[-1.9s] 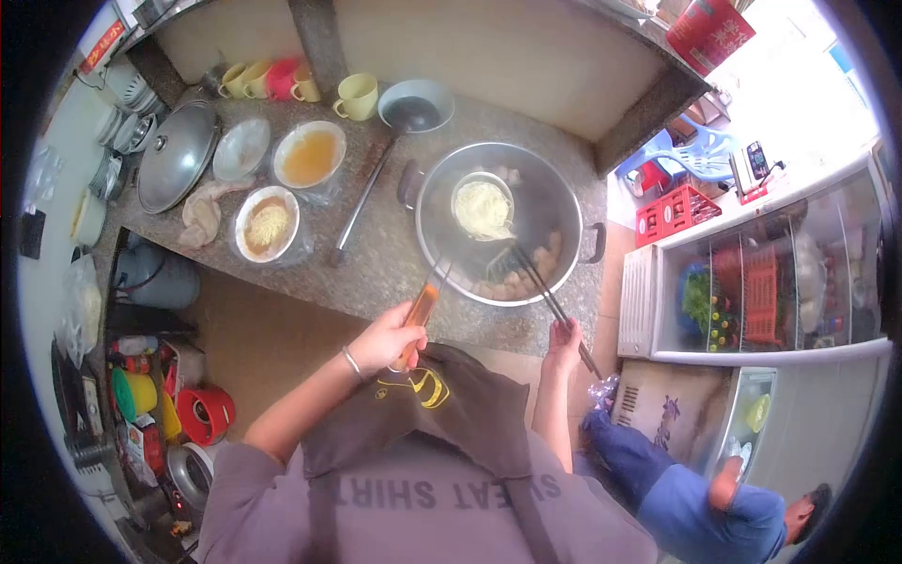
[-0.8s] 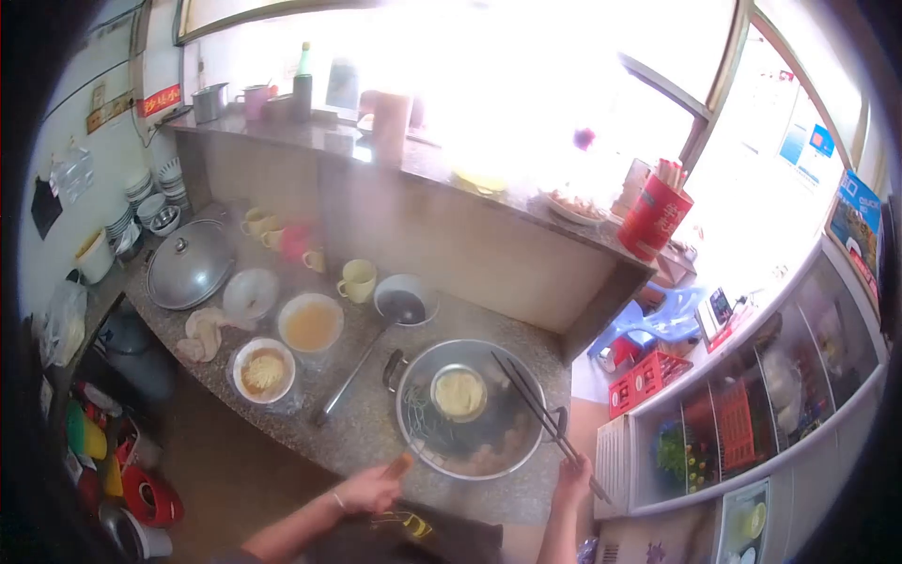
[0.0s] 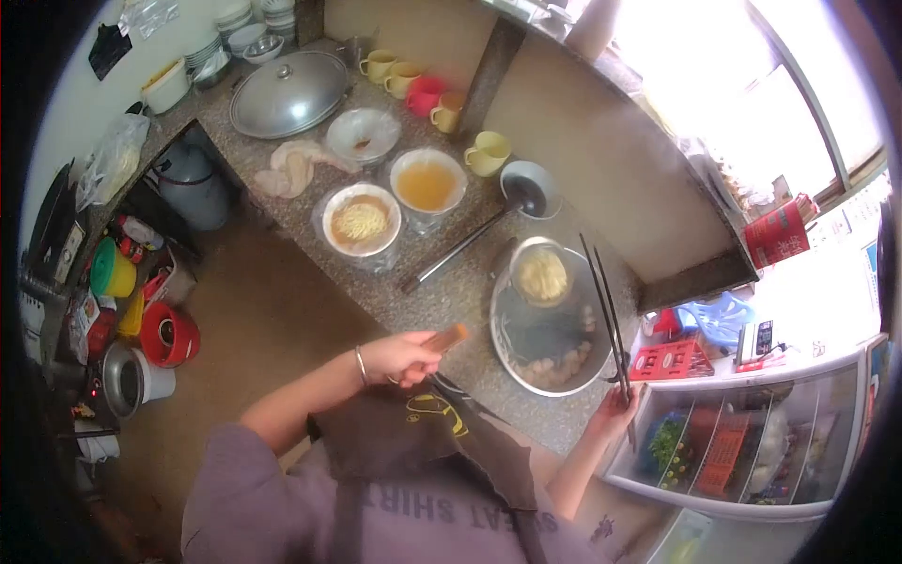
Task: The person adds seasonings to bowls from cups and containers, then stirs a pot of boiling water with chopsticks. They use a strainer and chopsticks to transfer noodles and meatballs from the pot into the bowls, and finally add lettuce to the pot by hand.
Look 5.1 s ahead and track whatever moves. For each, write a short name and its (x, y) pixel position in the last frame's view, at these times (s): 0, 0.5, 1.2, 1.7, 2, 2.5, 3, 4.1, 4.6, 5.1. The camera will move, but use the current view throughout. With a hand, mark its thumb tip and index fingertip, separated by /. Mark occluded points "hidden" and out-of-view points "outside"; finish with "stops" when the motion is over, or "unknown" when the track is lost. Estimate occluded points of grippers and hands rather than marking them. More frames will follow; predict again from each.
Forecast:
wire mesh strainer with wooden handle: (540, 275) (434, 162) (446, 148) (440, 147) (432, 154) (563, 250) (544, 311) (545, 324) (556, 303) (562, 321)
pair of long dark chopsticks: (609, 324) (510, 242) (515, 237) (510, 222) (578, 278) (560, 312) (584, 380) (598, 369) (593, 375) (632, 378)
left hand: (440, 359)/(447, 352) (340, 266)/(356, 236) (347, 245)/(360, 208) (344, 252)/(351, 214) (333, 265)/(340, 226) (436, 313)/(439, 284) (489, 337)/(496, 317) (481, 341)/(485, 335) (491, 346)/(486, 336) (482, 334)/(485, 335)
right hand: (639, 400)/(634, 390) (542, 265)/(530, 259) (530, 243)/(520, 241) (527, 226)/(520, 223) (618, 301)/(606, 295) (558, 312)/(557, 307) (592, 375)/(584, 374) (611, 375)/(606, 371) (593, 369)/(589, 367) (639, 376)/(633, 371)

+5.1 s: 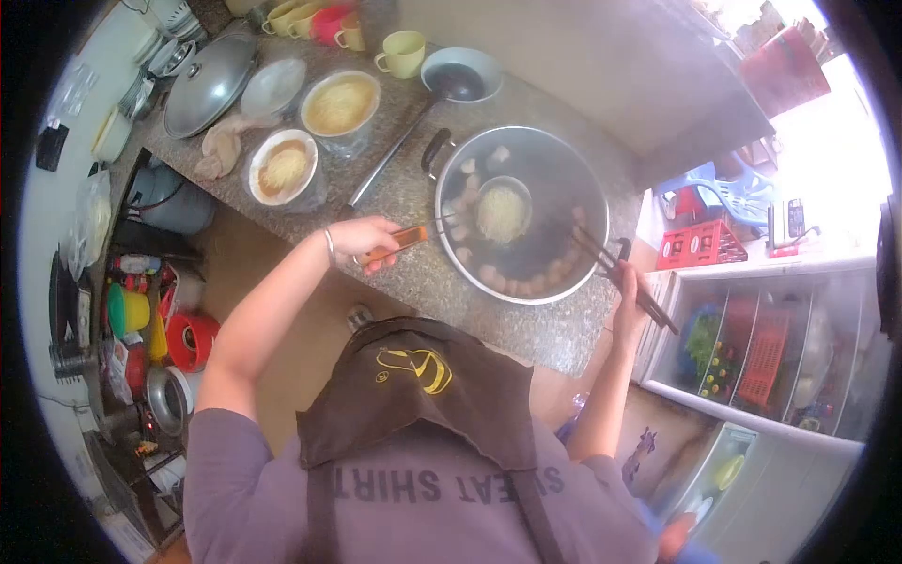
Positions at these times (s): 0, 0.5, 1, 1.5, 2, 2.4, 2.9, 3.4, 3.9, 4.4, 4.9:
wire mesh strainer with wooden handle: (500, 211) (493, 227) (482, 238) (473, 214) (470, 224) (487, 214) (468, 182) (463, 186) (440, 186) (261, 136) (200, 154)
pair of long dark chopsticks: (620, 275) (566, 264) (563, 272) (623, 271) (561, 262) (589, 293) (538, 311) (563, 285) (567, 242) (475, 180) (433, 200)
left hand: (396, 249)/(407, 249) (403, 262)/(422, 248) (396, 258)/(410, 252) (378, 235)/(391, 236) (394, 250)/(395, 249) (386, 236)/(397, 237) (391, 276)/(403, 269) (382, 267)/(398, 260) (341, 284)/(360, 275) (202, 307)/(213, 276) (180, 305)/(173, 276)
right hand: (629, 271)/(622, 264) (577, 271)/(575, 264) (577, 275)/(574, 271) (619, 253)/(615, 248) (576, 269)/(573, 262) (608, 297)/(602, 288) (554, 343)/(550, 332) (584, 347)/(582, 331) (600, 327)/(596, 311) (550, 252)/(539, 235) (494, 239)/(487, 226)

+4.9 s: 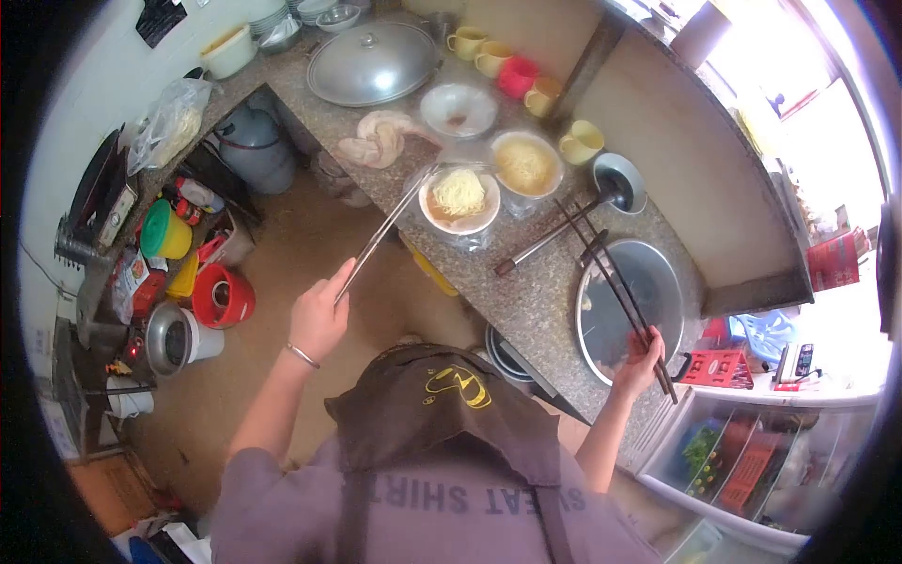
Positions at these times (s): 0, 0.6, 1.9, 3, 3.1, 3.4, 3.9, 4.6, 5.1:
wire mesh strainer with wooden handle: (454, 158) (579, 193) (646, 325) (647, 317) (646, 305) (627, 313) (645, 299) (541, 163) (567, 159)
pair of long dark chopsticks: (620, 298) (624, 363) (698, 365) (697, 394) (685, 384) (646, 373) (688, 381) (623, 247) (584, 346)
left hand: (346, 298)/(352, 263) (408, 315)/(421, 278) (580, 325)/(578, 324) (561, 309)/(563, 306) (565, 308)/(567, 302) (569, 307)/(571, 301) (550, 318)/(557, 313) (428, 250)/(444, 218) (427, 285)/(433, 252)
right hand: (659, 340)/(652, 329) (631, 365)/(628, 362) (705, 369)/(700, 365) (705, 410)/(702, 402) (690, 388)/(690, 382) (656, 381)/(652, 376) (702, 414)/(699, 405) (637, 273)/(634, 261) (608, 391)/(600, 382)

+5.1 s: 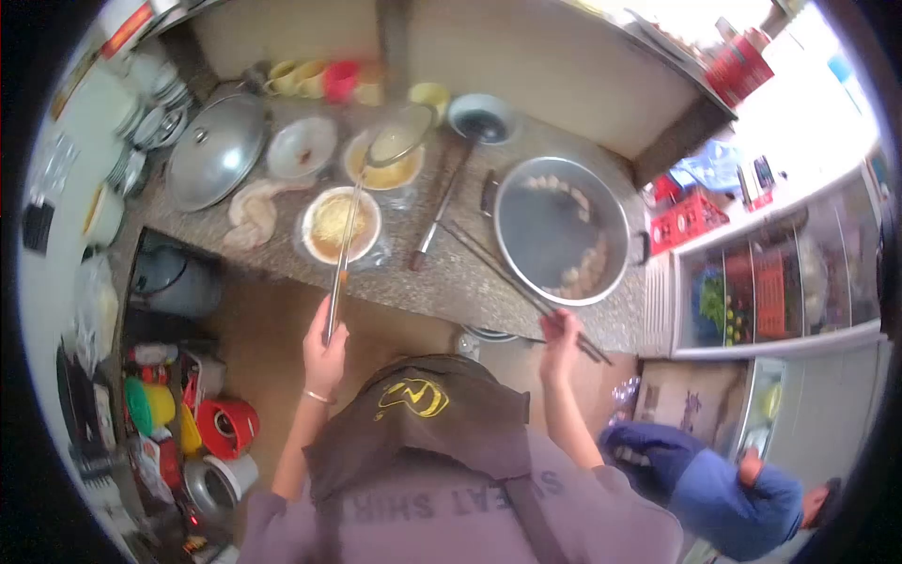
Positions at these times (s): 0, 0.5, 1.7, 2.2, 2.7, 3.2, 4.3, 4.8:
wire mesh strainer with wooden handle: (397, 138) (547, 176) (578, 231) (550, 233) (546, 229) (570, 217) (384, 131) (598, 235)
pair of long dark chopsticks: (526, 290) (493, 258) (469, 250) (467, 245) (472, 253) (478, 222) (479, 238) (479, 238)
left hand: (342, 328)/(330, 296) (462, 326)/(466, 304) (475, 250)/(465, 246) (473, 254)/(463, 249) (480, 263)/(461, 258) (485, 270)/(473, 257) (362, 388)/(357, 380) (367, 366)/(365, 363)
right hand: (574, 318)/(562, 313) (464, 300)/(453, 285) (646, 307)/(645, 310) (596, 314)/(593, 315) (612, 313)/(604, 312) (613, 312)/(607, 311) (450, 246)/(458, 211) (573, 263)/(572, 264)

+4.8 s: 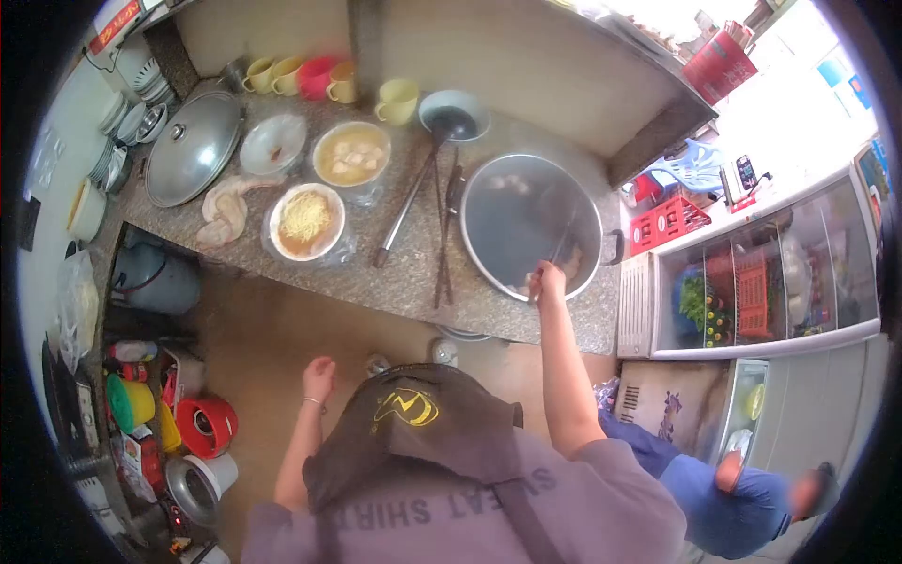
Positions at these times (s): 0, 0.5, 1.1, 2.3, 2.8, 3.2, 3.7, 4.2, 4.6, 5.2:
wire mesh strainer with wooden handle: (567, 233) (537, 190) (557, 260) (501, 215) (536, 221) (484, 209) (224, 161) (219, 148) (235, 156) (398, 98)
left hand: (333, 364)/(331, 360) (388, 393)/(384, 389) (390, 404)/(385, 402) (374, 416)/(371, 413) (355, 413)/(354, 412) (291, 443)/(294, 442) (285, 470)/(290, 469) (318, 489)/(324, 487) (296, 462)/(300, 462) (303, 458)/(306, 458)
right hand: (540, 261)/(539, 262) (594, 268)/(585, 267) (632, 293)/(634, 298) (567, 286)/(550, 283) (589, 295)/(571, 289) (523, 279)/(504, 272) (277, 191)/(275, 194) (254, 182)/(257, 181) (283, 190)/(288, 186) (425, 250)/(442, 219)

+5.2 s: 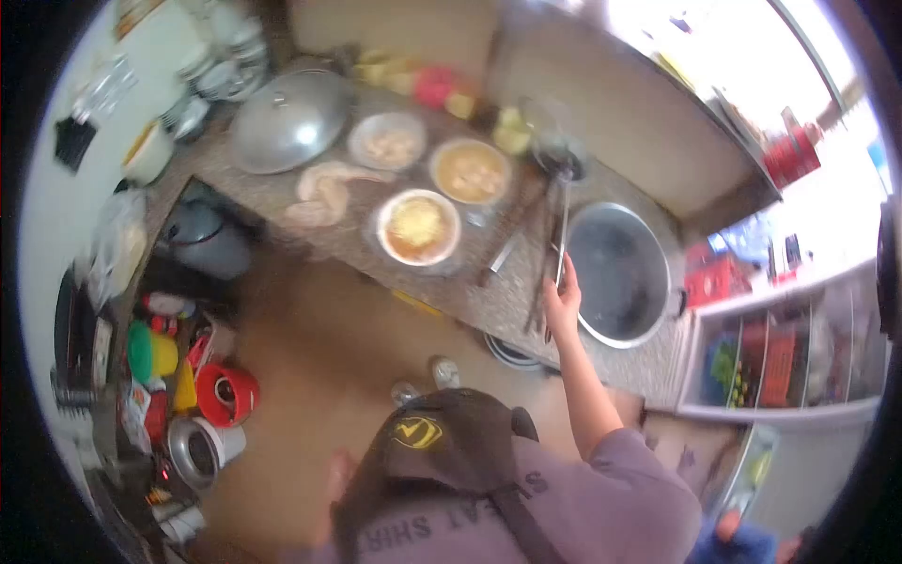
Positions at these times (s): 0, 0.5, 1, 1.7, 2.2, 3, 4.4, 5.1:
wire mesh strainer with wooden handle: (550, 138) (620, 272) (602, 268) (610, 167) (556, 195) hidden (551, 204) (551, 204)
bunch of green lettuce leaves: hidden hidden hidden hidden hidden (437, 250) (453, 285) (521, 320)
left hand: (341, 452)/(344, 452) (352, 401)/(351, 400) (372, 407)/(370, 404) (405, 408)/(402, 407) (402, 448)/(391, 447) (394, 443)/(371, 436) (399, 450)/(386, 448) (498, 292)/(492, 279)
right hand: (549, 282)/(566, 258) (631, 331)/(638, 316) (606, 333)/(606, 330) (605, 276)/(614, 261) (531, 273)/(547, 253) (445, 279)/(448, 265) (458, 279)/(451, 277) (534, 332)/(524, 324)

